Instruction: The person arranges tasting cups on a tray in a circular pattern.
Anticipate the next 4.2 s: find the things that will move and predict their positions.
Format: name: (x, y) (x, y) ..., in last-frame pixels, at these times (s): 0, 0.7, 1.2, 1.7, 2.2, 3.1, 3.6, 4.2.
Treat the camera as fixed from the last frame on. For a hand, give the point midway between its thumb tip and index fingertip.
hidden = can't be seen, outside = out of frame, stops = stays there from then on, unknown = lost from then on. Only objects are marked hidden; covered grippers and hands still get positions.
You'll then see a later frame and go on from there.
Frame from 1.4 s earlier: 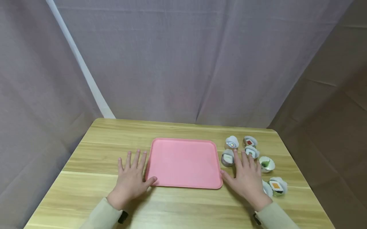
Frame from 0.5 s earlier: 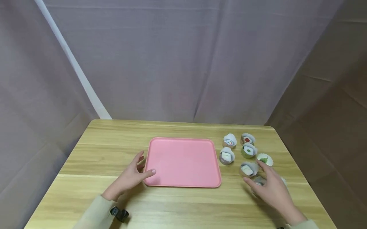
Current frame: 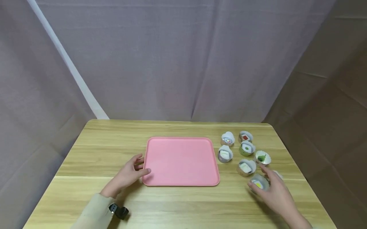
paper cup with yellow-centered sushi: (259, 184) (259, 184) (253, 190) (251, 191) (248, 191) (231, 172) (205, 153) (187, 144)
right hand: (260, 172) (256, 176) (256, 180) (254, 188) (250, 190) (232, 170) (208, 152) (190, 145)

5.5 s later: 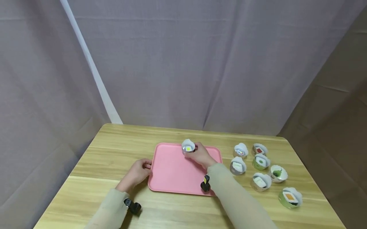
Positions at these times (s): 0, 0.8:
right hand: (194, 149) (211, 156)

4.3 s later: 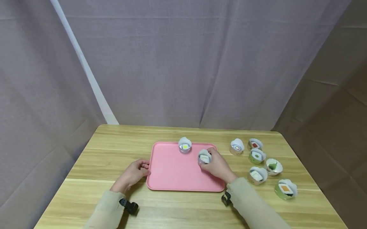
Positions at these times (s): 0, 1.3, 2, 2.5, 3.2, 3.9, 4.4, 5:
purple paper cup with pale sushi: (205, 158) (200, 153) (198, 151) stops
right hand: (208, 158) (205, 154) (203, 152) (203, 152) (203, 152) (218, 155) (251, 161) (259, 164)

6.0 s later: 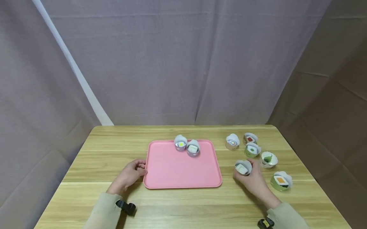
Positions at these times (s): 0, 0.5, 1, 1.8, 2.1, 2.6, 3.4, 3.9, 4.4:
peach paper cup with pale sushi: (243, 169) (241, 168) (234, 163) (206, 158) (204, 159) (203, 160) stops
right hand: (247, 165) (244, 167) (236, 160) (210, 158) (207, 159) (208, 159) (206, 159) (205, 159) (211, 158)

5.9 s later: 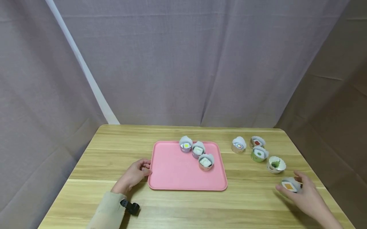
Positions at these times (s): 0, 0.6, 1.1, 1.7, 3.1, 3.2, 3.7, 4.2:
green paper cup with orange-centered sushi: (290, 186) (281, 185) (271, 182) (232, 175) (206, 177) (206, 177) (203, 177) (202, 177)
right hand: (293, 178) (284, 182) (273, 178) (235, 173) (213, 180) stops

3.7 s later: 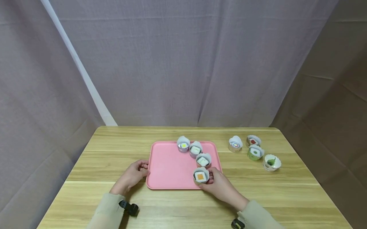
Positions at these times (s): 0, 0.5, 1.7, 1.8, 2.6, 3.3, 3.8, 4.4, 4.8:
white paper cup with green garnish: (272, 162) (272, 162) (272, 162) (272, 162) (272, 162) (271, 162) (257, 159) (238, 153) (203, 162)
right hand: (208, 178) (208, 178) (255, 160) (259, 158) (278, 157) (272, 162) unknown

